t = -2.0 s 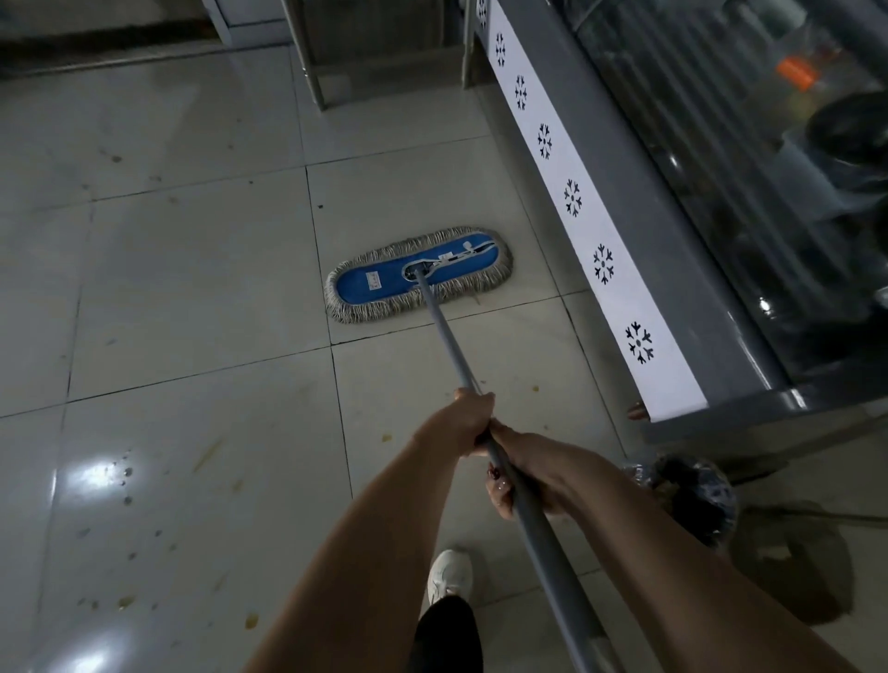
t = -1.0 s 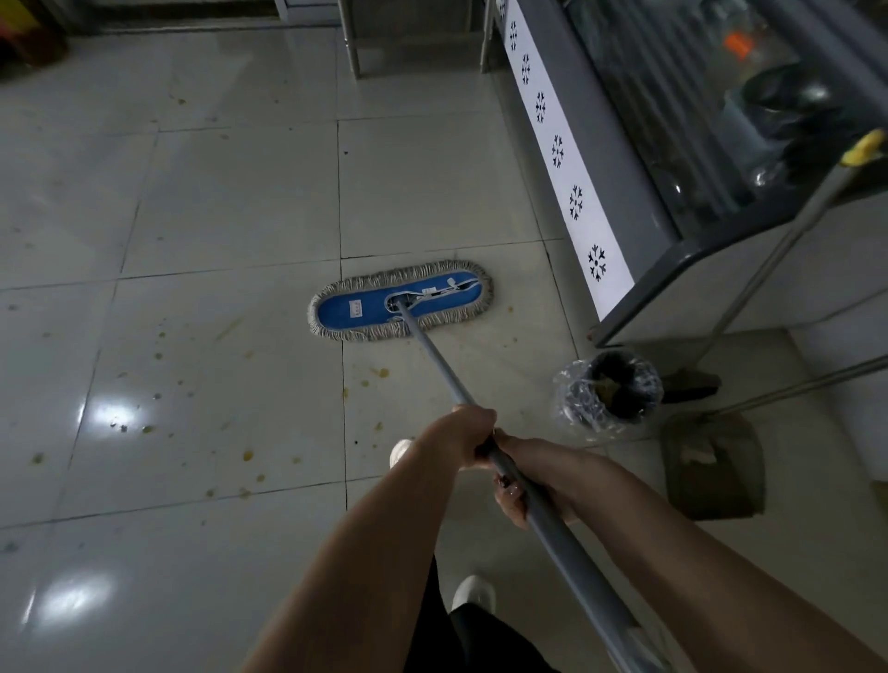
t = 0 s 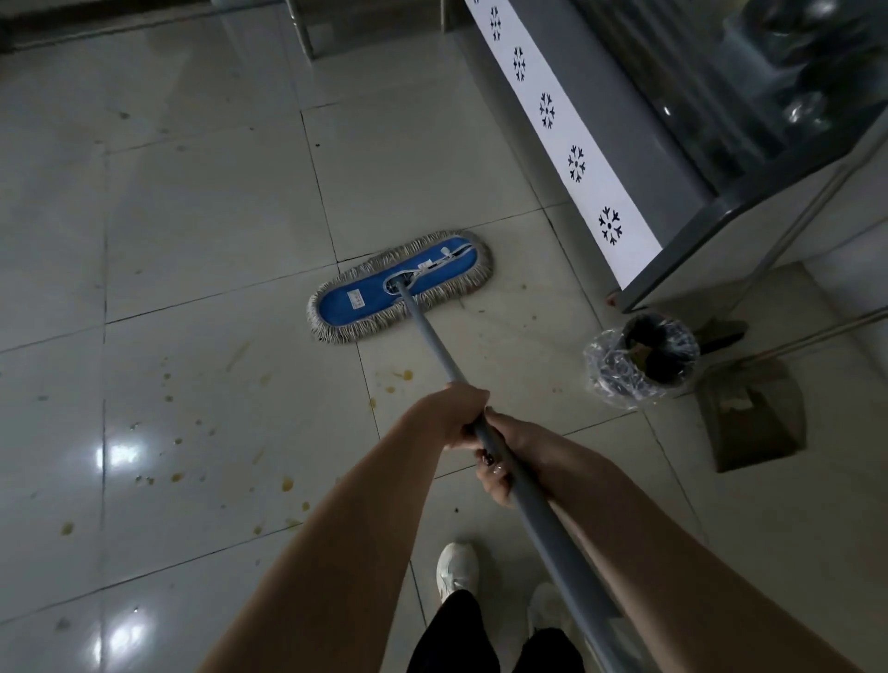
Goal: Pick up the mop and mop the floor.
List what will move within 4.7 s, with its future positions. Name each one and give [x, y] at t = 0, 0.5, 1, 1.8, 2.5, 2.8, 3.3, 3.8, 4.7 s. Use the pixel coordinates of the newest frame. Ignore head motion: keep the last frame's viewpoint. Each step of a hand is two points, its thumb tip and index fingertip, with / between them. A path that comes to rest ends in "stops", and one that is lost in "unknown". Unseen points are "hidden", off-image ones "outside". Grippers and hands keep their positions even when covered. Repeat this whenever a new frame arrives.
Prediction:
blue flat mop with grey handle: [401, 287] [424, 304] [552, 448] [617, 486] [564, 332] [607, 393] [755, 648] outside outside
left hand: [488, 395]/[477, 403] [501, 400]/[494, 408] [633, 553]/[611, 540] [711, 612]/[682, 593] [617, 461]/[606, 454] [658, 527]/[646, 521] outside outside outside
right hand: [476, 405]/[476, 453] [500, 430]/[505, 479] [663, 621]/outside outside [662, 487]/[687, 558] [719, 573]/[763, 670] outside outside outside

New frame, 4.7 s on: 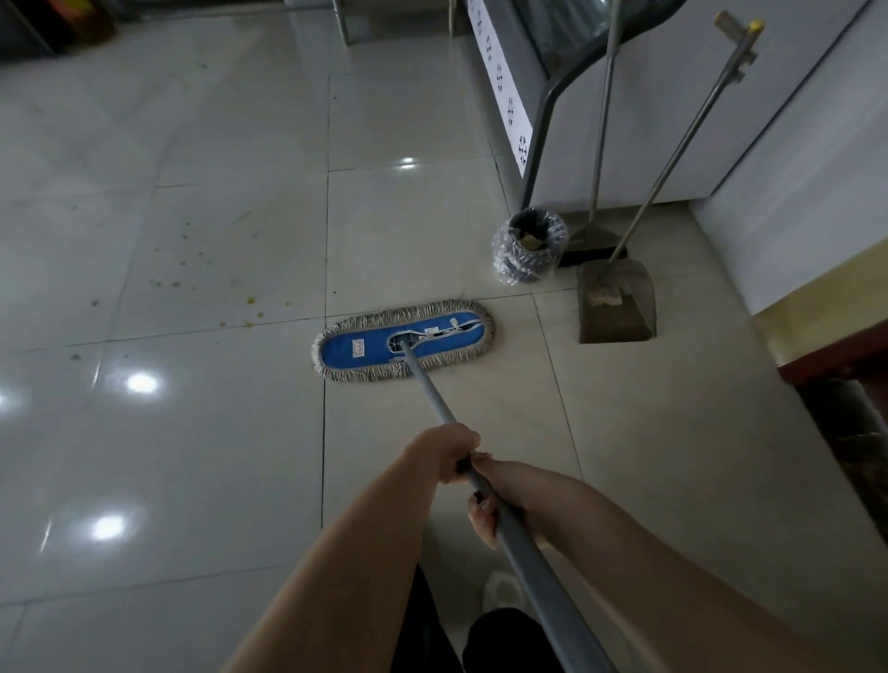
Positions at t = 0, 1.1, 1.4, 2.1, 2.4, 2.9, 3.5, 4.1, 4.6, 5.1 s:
blue flat mop with grey handle: [404, 344] [373, 401] [341, 358] [198, 202] [183, 167] [166, 101] [109, 53] [104, 57] [118, 87] [117, 66]
left hand: [471, 446]/[475, 446] [471, 475]/[468, 489] [442, 432]/[439, 441] [286, 272]/[280, 277] [268, 234]/[265, 243] [238, 162]/[228, 159] [166, 124]/[155, 124] [160, 129]/[161, 136] [183, 160]/[186, 175] [181, 137]/[185, 151]
right hand: [461, 453]/[472, 493] [459, 499]/[474, 540] [424, 439]/[436, 480] [242, 257]/[241, 277] [222, 209]/[219, 229] [199, 131]/[208, 168] [123, 92]/[107, 99] [117, 104]/[101, 109] [141, 141]/[105, 137] [133, 107]/[93, 92]

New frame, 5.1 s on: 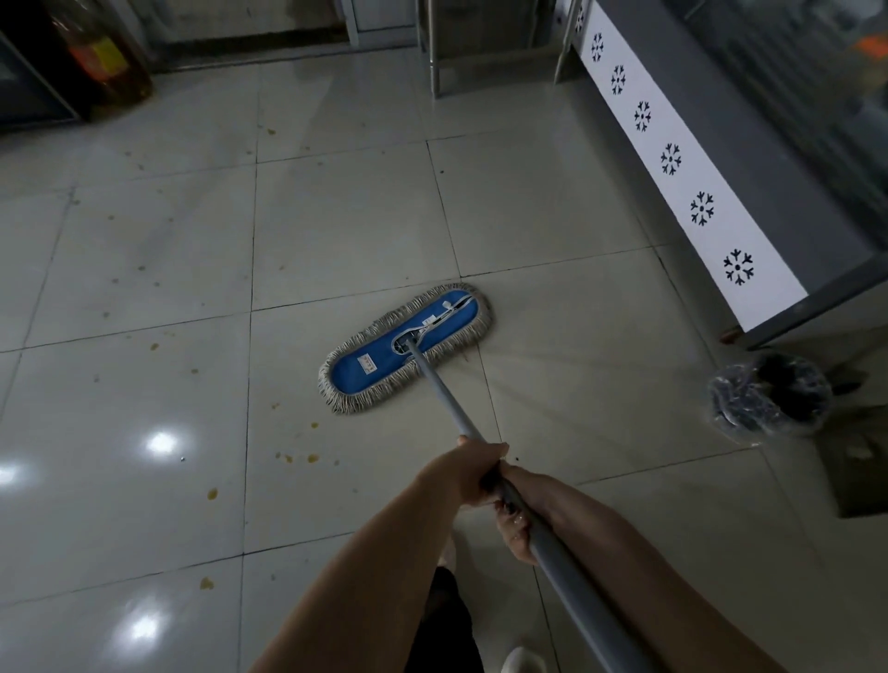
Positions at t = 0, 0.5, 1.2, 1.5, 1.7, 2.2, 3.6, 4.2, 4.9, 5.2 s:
blue flat mop with grey handle: [408, 344] [348, 246] [310, 116] [286, 79] [262, 56] [231, 0] outside outside outside outside
left hand: [511, 447]/[488, 443] [439, 337]/[425, 344] [377, 175]/[377, 198] [352, 137]/[351, 161] [329, 113]/[329, 131] [290, 60]/[291, 79] outside outside [256, 3]/[257, 12] [247, 26]/[244, 28]
right hand: [492, 458]/[501, 509] [407, 323]/[405, 348] [358, 160]/[353, 170] [328, 114]/[323, 120] [303, 90]/[294, 91] [263, 26]/[244, 15] outside outside outside outside

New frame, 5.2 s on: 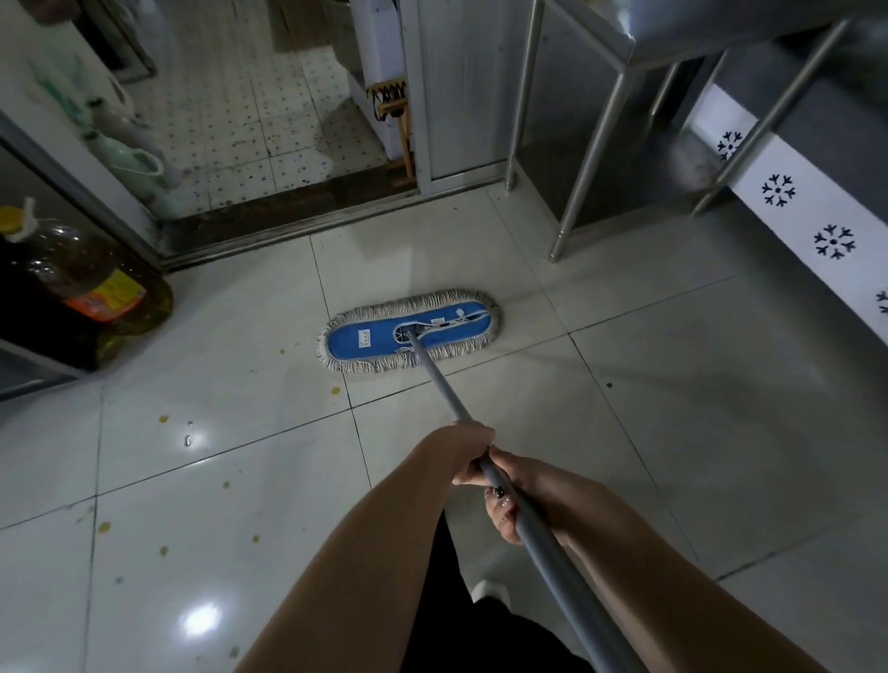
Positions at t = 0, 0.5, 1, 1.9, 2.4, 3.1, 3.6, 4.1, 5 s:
blue flat mop with grey handle: [409, 333] [419, 331] [395, 226] [395, 109] [391, 143] [378, 305] [324, 436] outside outside
left hand: [492, 443]/[489, 448] [500, 431]/[496, 432] [473, 309]/[467, 309] [448, 186]/[445, 185] [435, 229]/[432, 234] [451, 394]/[447, 404] [413, 528]/[408, 547] outside outside
right hand: [481, 444]/[450, 481] [499, 429]/[500, 468] [465, 295]/[464, 318] [436, 150]/[419, 180] [415, 197]/[396, 230] [430, 387]/[399, 424] [376, 557]/[338, 608] outside outside

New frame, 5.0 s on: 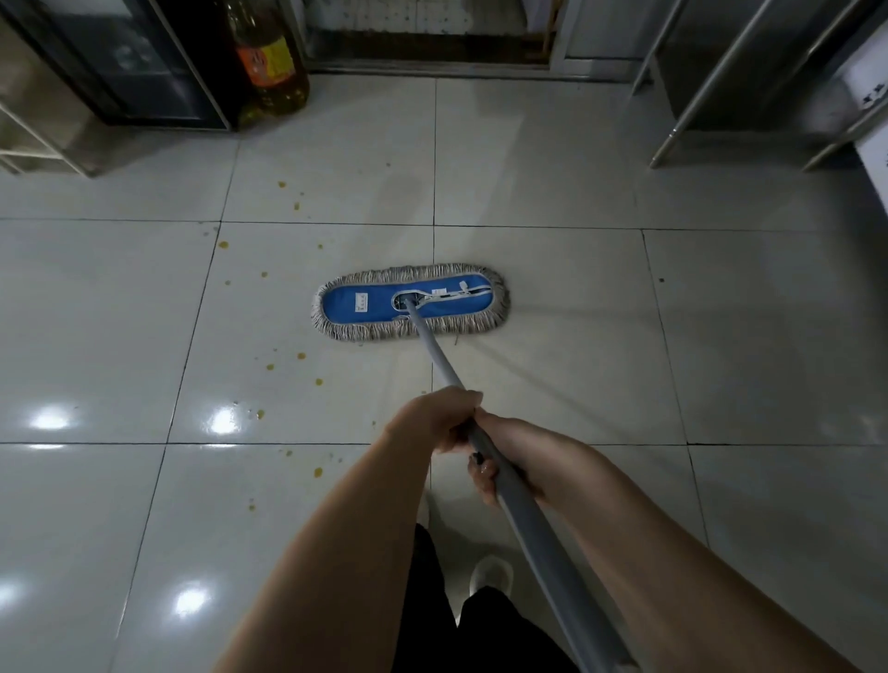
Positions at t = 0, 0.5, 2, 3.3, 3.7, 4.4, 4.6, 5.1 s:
blue flat mop with grey handle: [409, 303] [356, 198] [272, 72] [285, 422] [281, 567] outside outside outside
left hand: [482, 398]/[479, 415] [423, 291]/[418, 302] [333, 173]/[326, 181] [378, 538]/[374, 554] outside outside unknown
right hand: [467, 406]/[463, 452] [397, 286]/[394, 321] [298, 148]/[274, 158] [330, 597]/[297, 671] outside outside outside outside

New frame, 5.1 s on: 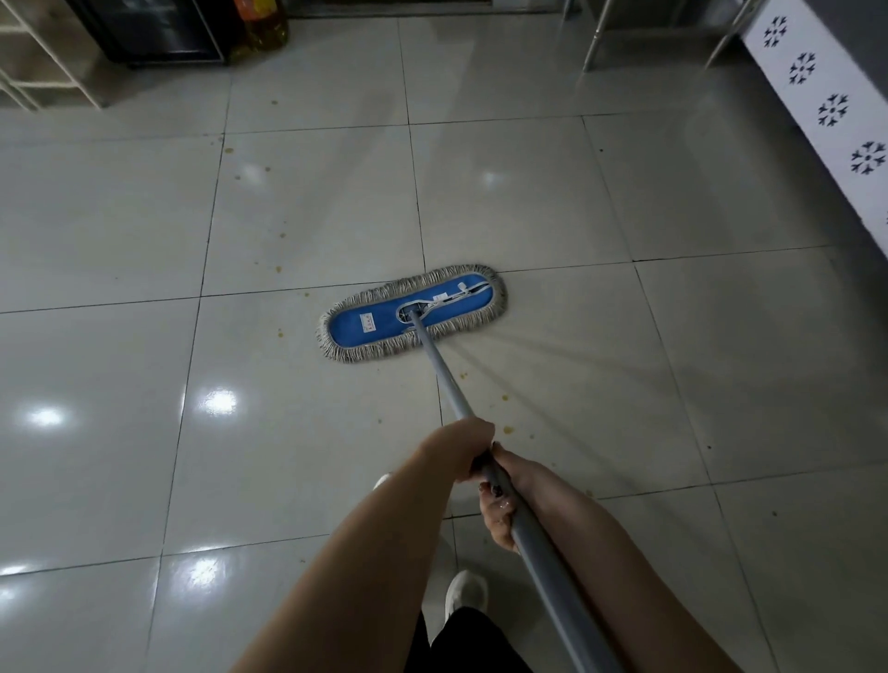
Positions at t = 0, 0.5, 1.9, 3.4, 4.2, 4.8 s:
blue flat mop with grey handle: [412, 314] [374, 188] [550, 404] outside outside outside
left hand: [492, 437]/[490, 448] [438, 298]/[435, 315] [618, 500]/[624, 528] outside outside outside
right hand: [486, 437]/[484, 489] [419, 282]/[409, 303] [654, 535]/[683, 600] outside outside outside

